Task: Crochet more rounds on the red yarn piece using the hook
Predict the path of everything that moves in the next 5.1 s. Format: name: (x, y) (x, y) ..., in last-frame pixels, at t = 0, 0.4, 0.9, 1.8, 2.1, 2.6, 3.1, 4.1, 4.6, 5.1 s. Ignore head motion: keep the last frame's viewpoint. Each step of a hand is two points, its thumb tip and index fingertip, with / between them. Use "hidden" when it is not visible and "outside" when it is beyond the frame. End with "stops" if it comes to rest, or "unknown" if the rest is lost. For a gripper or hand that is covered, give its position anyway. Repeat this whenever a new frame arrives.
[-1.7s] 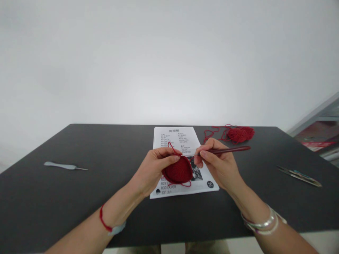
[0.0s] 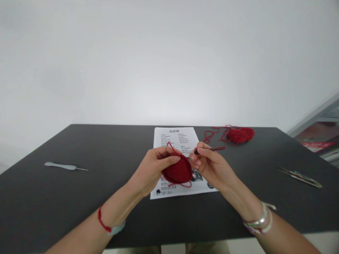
red crocheted piece: (179, 171) (177, 170) (177, 172) (177, 172) (181, 173) (180, 172) (178, 172) (177, 176) (179, 182) (178, 185)
dark red crochet hook: (207, 150) (210, 150) (212, 152) (212, 153) (201, 153) (204, 152) (210, 150) (218, 151) (218, 154) (218, 154)
left hand: (184, 158)/(181, 156) (183, 158)/(181, 156) (184, 161)/(182, 159) (185, 161)/(182, 158) (186, 160)/(182, 157) (186, 160)/(182, 156) (185, 159)/(182, 157) (184, 165)/(184, 165) (188, 171)/(186, 169) (189, 173)/(187, 172)
right hand: (197, 149)/(201, 153) (198, 149)/(202, 152) (200, 156)/(203, 155) (196, 157)/(201, 156) (194, 155)/(198, 152) (195, 153)/(200, 152) (198, 153)/(201, 152) (201, 156)/(207, 156) (203, 160)/(208, 158) (203, 160)/(209, 159)

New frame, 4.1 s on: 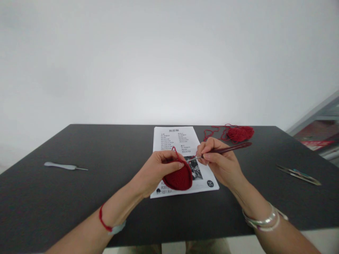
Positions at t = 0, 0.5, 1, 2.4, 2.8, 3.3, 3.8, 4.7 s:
red crocheted piece: (179, 176) (180, 182) (180, 185) (178, 176) (178, 177) (178, 178) (178, 180) (179, 177)
left hand: (186, 165)/(186, 165) (189, 171)/(187, 169) (190, 174)/(188, 173) (186, 164)/(183, 161) (187, 165)/(184, 163) (186, 167)/(183, 164) (187, 167)/(183, 163) (187, 173)/(182, 169)

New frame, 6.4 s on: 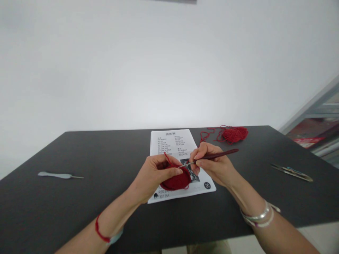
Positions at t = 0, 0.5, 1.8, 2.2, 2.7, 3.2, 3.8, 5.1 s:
red crocheted piece: (177, 180) (180, 177) (179, 180) (181, 187) (184, 182) (187, 183) (189, 183) (180, 175)
dark red crochet hook: (210, 157) (207, 154) (212, 157) (213, 158) (204, 157) (204, 158) (205, 155) (202, 156)
left hand: (183, 172)/(180, 168) (183, 172)/(183, 167) (181, 171)/(182, 169) (190, 176)/(187, 157) (190, 173)/(185, 165) (191, 172)/(189, 169) (193, 173)/(190, 171) (183, 157)/(181, 158)
right hand: (196, 164)/(200, 161) (196, 157)/(201, 157) (197, 162)/(202, 160) (193, 155)/(190, 158) (184, 160)/(191, 166) (185, 156)/(190, 163) (188, 153)/(191, 160) (184, 161)/(187, 164)

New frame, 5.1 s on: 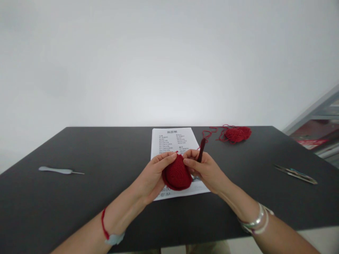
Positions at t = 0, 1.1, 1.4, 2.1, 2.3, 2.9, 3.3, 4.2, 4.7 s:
red crocheted piece: (177, 174) (177, 181) (178, 185) (180, 185) (180, 185) (180, 185) (179, 184) (172, 175) (172, 176)
dark red crochet hook: (200, 155) (205, 158) (203, 156) (204, 153) (205, 153) (205, 152) (207, 152) (221, 163) (220, 163)
left hand: (181, 155)/(179, 156) (186, 162)/(182, 165) (187, 166)/(182, 168) (188, 163)/(185, 169) (188, 163)/(184, 169) (188, 163)/(184, 168) (187, 161)/(183, 167) (177, 153)/(174, 155) (177, 154)/(174, 156)
right hand: (182, 159)/(185, 163) (185, 159)/(182, 149) (182, 161)/(183, 160) (186, 153)/(190, 157) (186, 152)/(190, 157) (188, 151)/(191, 155) (191, 148)/(191, 150) (194, 159)/(201, 158) (192, 160)/(200, 159)

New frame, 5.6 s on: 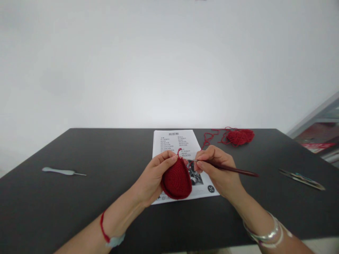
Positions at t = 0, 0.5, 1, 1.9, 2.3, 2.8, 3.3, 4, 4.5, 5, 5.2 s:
dark red crochet hook: (222, 167) (218, 168) (219, 168) (217, 174) (211, 182) (210, 182) (215, 178) (215, 174) (215, 175) (211, 165) (206, 161)
right hand: (196, 162)/(202, 162) (195, 163)/(200, 163) (197, 162)/(203, 164) (194, 167)/(200, 169) (192, 170)/(193, 174) (190, 172)/(191, 173) (194, 169)/(198, 167) (195, 168)/(199, 168) (195, 170)/(197, 170) (196, 161)/(200, 162) (197, 159)/(199, 159)

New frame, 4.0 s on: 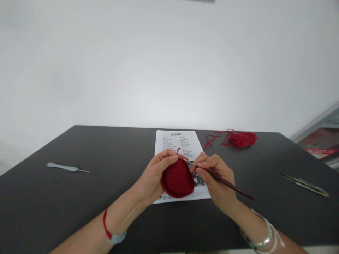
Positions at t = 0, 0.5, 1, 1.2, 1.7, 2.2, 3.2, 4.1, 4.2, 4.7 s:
red crocheted piece: (178, 179) (178, 178) (179, 179) (181, 177) (181, 177) (179, 178) (182, 183) (183, 182) (185, 181) (180, 180)
dark red crochet hook: (216, 177) (216, 178) (212, 168) (208, 164) (209, 164) (216, 167) (213, 167) (208, 162) (204, 160) (209, 162)
left hand: (183, 157)/(177, 159) (183, 157)/(177, 159) (183, 160)/(178, 159) (184, 162)/(178, 159) (185, 164)/(183, 154) (183, 161)/(182, 158) (183, 156)/(179, 163) (183, 160)/(182, 159) (184, 163)/(182, 156) (184, 161)/(184, 159)
right hand: (196, 170)/(201, 170) (196, 172)/(199, 172) (198, 164)/(201, 164) (199, 161)/(200, 162) (198, 161)/(201, 162) (199, 164)/(203, 164) (198, 164)/(203, 165) (198, 159)/(202, 161) stops

